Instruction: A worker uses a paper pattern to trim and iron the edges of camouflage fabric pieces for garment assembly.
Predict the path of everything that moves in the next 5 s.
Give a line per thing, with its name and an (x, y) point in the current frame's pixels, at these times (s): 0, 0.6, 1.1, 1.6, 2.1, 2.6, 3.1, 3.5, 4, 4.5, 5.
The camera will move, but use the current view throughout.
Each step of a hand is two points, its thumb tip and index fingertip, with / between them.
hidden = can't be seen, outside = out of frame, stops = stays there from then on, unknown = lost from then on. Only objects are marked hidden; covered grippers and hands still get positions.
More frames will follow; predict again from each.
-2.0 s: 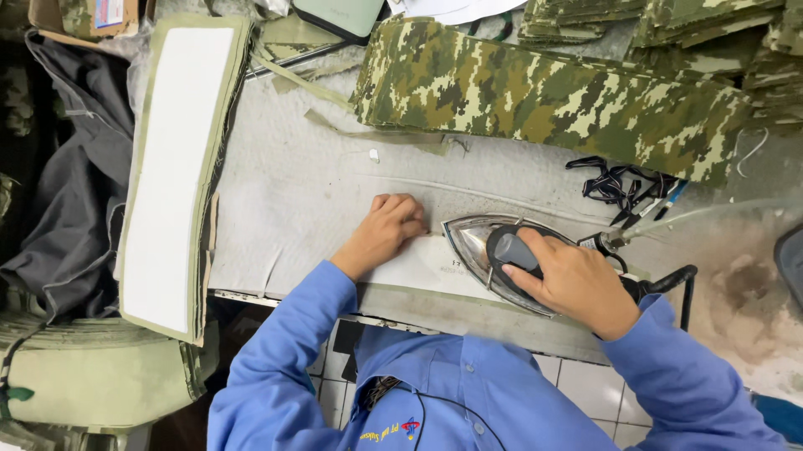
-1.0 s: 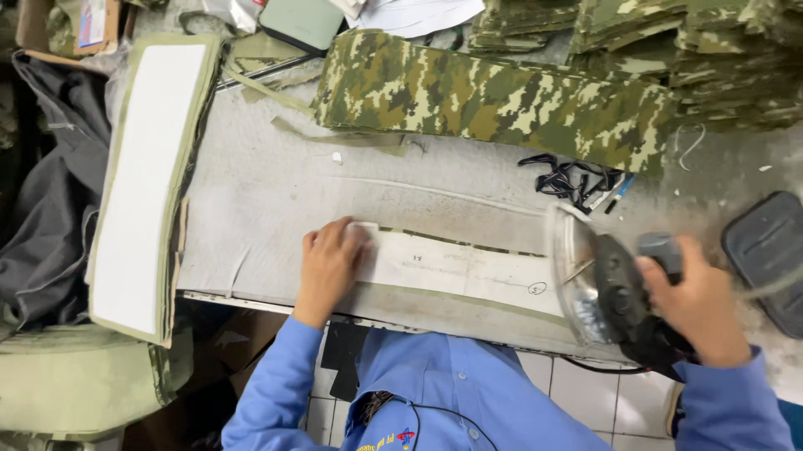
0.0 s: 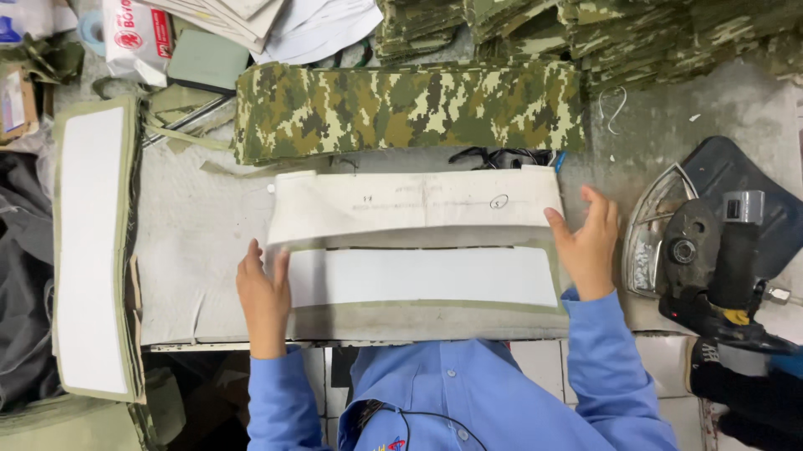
white paper pattern: (420, 204) (419, 186) (419, 186) (419, 186) (419, 186) (419, 186) (419, 186) (419, 186) (421, 187) (410, 269) (412, 270)
camouflage fabric piece with white interfacing: (420, 276) (446, 189) (431, 101) (404, 103) stops
camouflage fabric piece with white interfacing: (95, 251) (95, 251) (95, 251) (95, 251) (91, 232) (80, 241) (382, 379) (413, 275) (405, 292) stops
left hand: (281, 259)/(258, 249) (363, 261)/(361, 229) (323, 86)/(306, 79) (114, 247)/(66, 267) (105, 266)/(55, 287) (90, 262)/(38, 276) (354, 377)/(367, 345) (320, 261)/(317, 257) (292, 197)/(288, 193) (281, 280)/(278, 278) (284, 280)/(279, 278)
right hand: (554, 216)/(582, 203) (429, 252)/(435, 249) (541, 123)/(575, 95) (513, 235)/(526, 222) (506, 242)/(513, 237) (508, 244)/(512, 240) (461, 359)/(452, 338) (526, 250)/(535, 252) (549, 203)/(553, 186) (541, 283)/(538, 271) (549, 244)/(541, 235)

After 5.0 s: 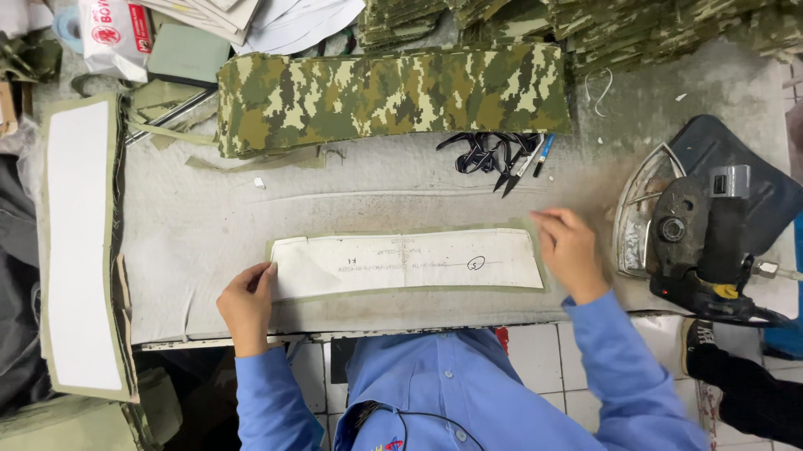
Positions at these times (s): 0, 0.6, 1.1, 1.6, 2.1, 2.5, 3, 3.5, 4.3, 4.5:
steam iron: (690, 236) (690, 236) (690, 236) (690, 236) (690, 236) (690, 236) (690, 236) (692, 233) (504, 254) (458, 246)
white paper pattern: (405, 261) (402, 263) (375, 264) (367, 261) (385, 258) (392, 261) (395, 257) (396, 261) (406, 263) (375, 265)
black thread snips with cord: (517, 170) (442, 188) (306, 209) (303, 214) (446, 203) (497, 202) (497, 203) (516, 176) stops
camouflage fabric piece with white interfacing: (405, 288) (405, 288) (405, 288) (405, 288) (405, 288) (405, 288) (405, 288) (392, 284) (401, 288) (379, 292)
left hand: (275, 274)/(271, 273) (271, 274)/(273, 271) (267, 274)/(268, 270) (281, 274)/(288, 258) (341, 258)/(321, 247) (464, 233)/(467, 228) (479, 231)/(479, 236) (481, 245)/(486, 237) (398, 252)/(406, 248) (351, 256)/(361, 247)
right hand: (541, 229)/(533, 221) (452, 194)/(462, 199) (303, 229)/(315, 200) (301, 237)/(305, 208) (443, 227)/(453, 199) (491, 228)/(497, 197) (495, 227)/(492, 197) (712, 196)/(754, 161) (483, 264)/(488, 228) (425, 259)/(429, 222)

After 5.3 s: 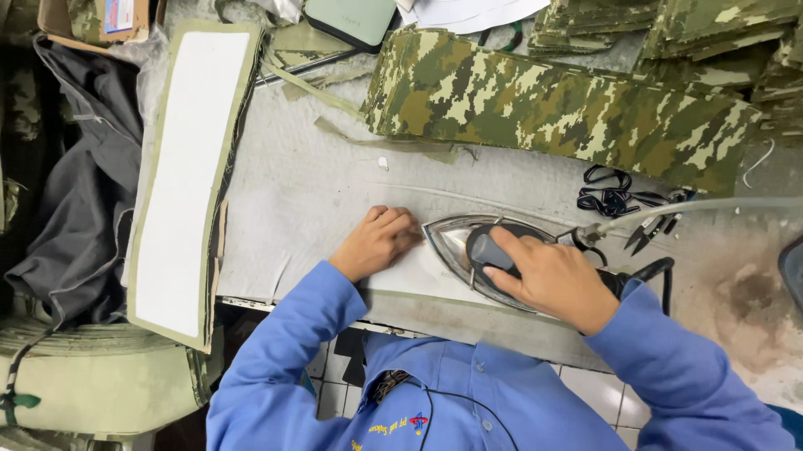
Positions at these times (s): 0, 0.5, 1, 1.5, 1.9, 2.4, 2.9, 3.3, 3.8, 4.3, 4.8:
steam iron: (502, 257) (511, 272) (778, 313) (785, 309) stops
white paper pattern: (433, 273) (435, 276) (512, 283) (500, 282) (519, 207) (524, 202) stops
camouflage fabric piece with white interfacing: (445, 299) (449, 302) (508, 310) (486, 307) (500, 286) (487, 272) (573, 122) (548, 105) stops
camouflage fabric piece with white interfacing: (188, 182) (188, 182) (188, 182) (188, 182) (188, 182) (188, 182) (188, 182) (188, 182) (186, 174) (262, 177) (526, 301)
left hand: (420, 250)/(417, 247) (426, 268)/(418, 247) (401, 264)/(387, 248) (381, 267)/(375, 264) (389, 260)/(356, 243) (425, 284)/(428, 259) (506, 90)/(523, 64) (333, 56)/(312, 43) (196, 229)/(138, 242) (324, 276)/(298, 250) (449, 273)/(445, 266)
right hand: (492, 279)/(496, 242) (503, 305)/(502, 266) outside (610, 307)/(634, 294) (635, 232)/(670, 213) (514, 317)/(509, 269) (701, 184)/outside (674, 205)/(711, 191) (614, 251)/(629, 244) (574, 280)/(593, 266) (620, 298)/(621, 294)

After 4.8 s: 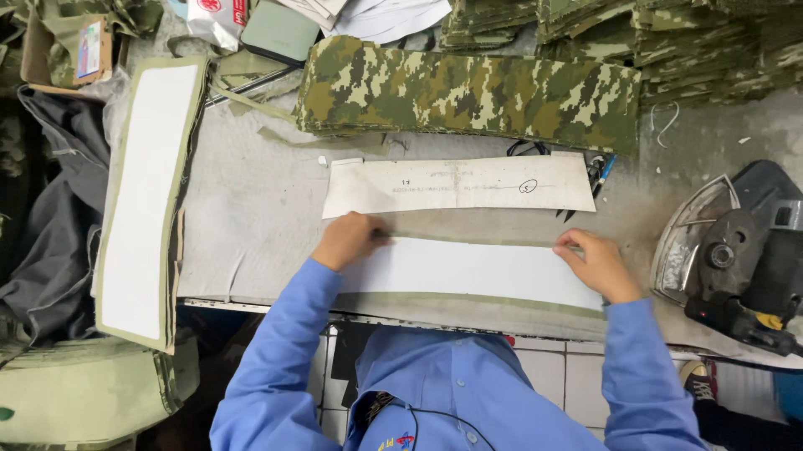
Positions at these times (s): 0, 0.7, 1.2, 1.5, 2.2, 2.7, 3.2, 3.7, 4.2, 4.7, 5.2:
white paper pattern: (458, 184) (462, 183) (451, 261) (454, 258) (450, 260) (433, 257) (427, 254) (433, 257) (443, 256) stops
black thread snips with cord: (585, 188) (585, 188) (585, 188) (585, 188) (463, 198) (349, 203) (351, 202) (377, 197) (552, 209) (551, 214) (558, 183)
camouflage fabric piece with white interfacing: (470, 272) (449, 280) (449, 280) (449, 280) (449, 280) (449, 280) (449, 280) (449, 280) (449, 280) (449, 280) (441, 278)
left hand: (391, 250)/(389, 245) (334, 193)/(326, 190) (327, 260)/(321, 259) (328, 260)/(322, 259) (329, 256)/(327, 254) (325, 254)/(325, 252) (321, 252)/(321, 250) (323, 254)/(323, 251) (463, 250)/(459, 230) (533, 234)/(533, 240) (533, 248)/(540, 245)
right hand: (557, 258)/(560, 255) (598, 196)/(604, 182) (580, 279)/(580, 268) (588, 264)/(584, 256) (481, 205)/(472, 200) (362, 221)/(373, 194) (357, 225)/(365, 197) (379, 218)/(387, 190) (550, 228)/(560, 203) (549, 234)/(553, 209) (589, 204)/(584, 171)

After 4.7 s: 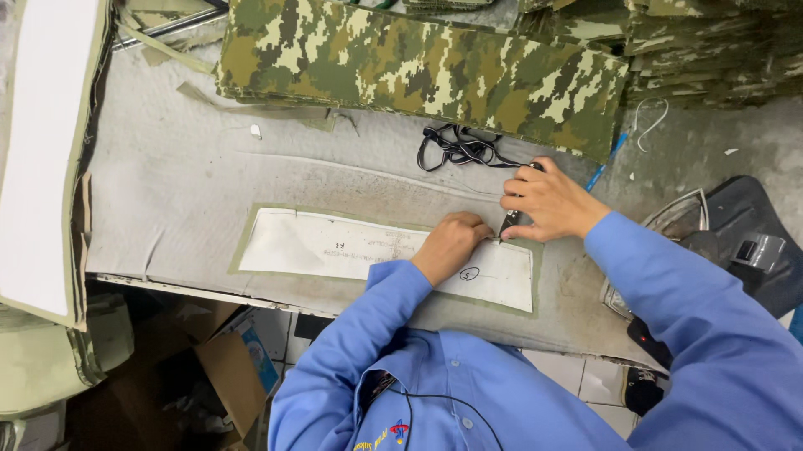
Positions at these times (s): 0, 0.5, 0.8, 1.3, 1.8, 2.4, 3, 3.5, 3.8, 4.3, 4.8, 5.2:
steam iron: (696, 251) (696, 251) (694, 290) (548, 298) (474, 262) (418, 246) (393, 240) (379, 251) (476, 293) (724, 294) (716, 289) (716, 289)
white paper pattern: (389, 253) (391, 252) (395, 256) (385, 254) (385, 262) (354, 258) (324, 258) (308, 263) (383, 260) (403, 261) stops
black thread snips with cord: (512, 218) (521, 187) stops
camouflage fabric piece with white interfacing: (376, 278) (382, 279) (377, 279) (362, 278) (382, 286) (354, 283) (333, 283) (325, 285) (376, 287) (399, 288) stops
left hand: (487, 241)/(487, 247) (485, 255)/(493, 253) (478, 259)/(495, 251) (473, 260)/(482, 254) (379, 248)/(392, 242) (305, 225)/(314, 222) (295, 226)/(293, 226) (288, 258)/(294, 221) (294, 252)/(289, 233) (260, 248)/(254, 239) stops
right hand: (503, 243)/(512, 215) (546, 220)/(547, 181) (743, 273)/(802, 261) (555, 308)/(580, 285) (455, 278)/(470, 249) (379, 260)/(393, 228) (348, 257)/(362, 224) (335, 280)/(348, 244) (458, 298)/(483, 262) (750, 259)/outside (509, 290)/(546, 278) (519, 299)/(544, 286)

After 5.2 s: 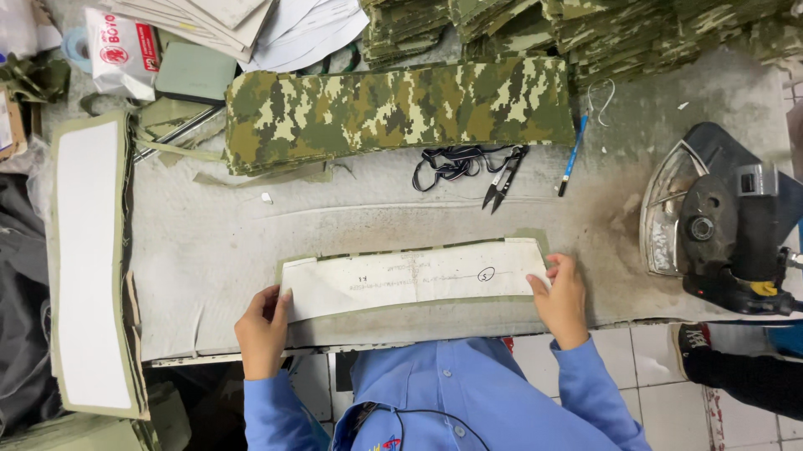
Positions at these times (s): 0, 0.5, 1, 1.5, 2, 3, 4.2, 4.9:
white paper pattern: (414, 276) (390, 198) (390, 198) (390, 198) (390, 198) (390, 198) (396, 201) (412, 267)
camouflage fabric piece with white interfacing: (417, 302) (407, 281) (386, 281) (430, 142) (395, 109) stops
camouflage fabric piece with white interfacing: (90, 263) (90, 263) (90, 263) (90, 263) (90, 263) (336, 377) (412, 291) (412, 291)
left hand: (286, 302)/(281, 296) (272, 288)/(244, 281) (282, 275)/(279, 256) (298, 136)/(291, 133) (127, 208)/(88, 220) (335, 392)/(337, 365) (263, 226)/(258, 226) (282, 291)/(277, 291)
right hand: (532, 285)/(551, 267) (519, 220)/(530, 218) (327, 295)/(325, 283) (546, 142)/(614, 113) (490, 205)/(510, 188) (391, 375)/(395, 300) (530, 203)/(530, 187) (538, 272)/(535, 263)

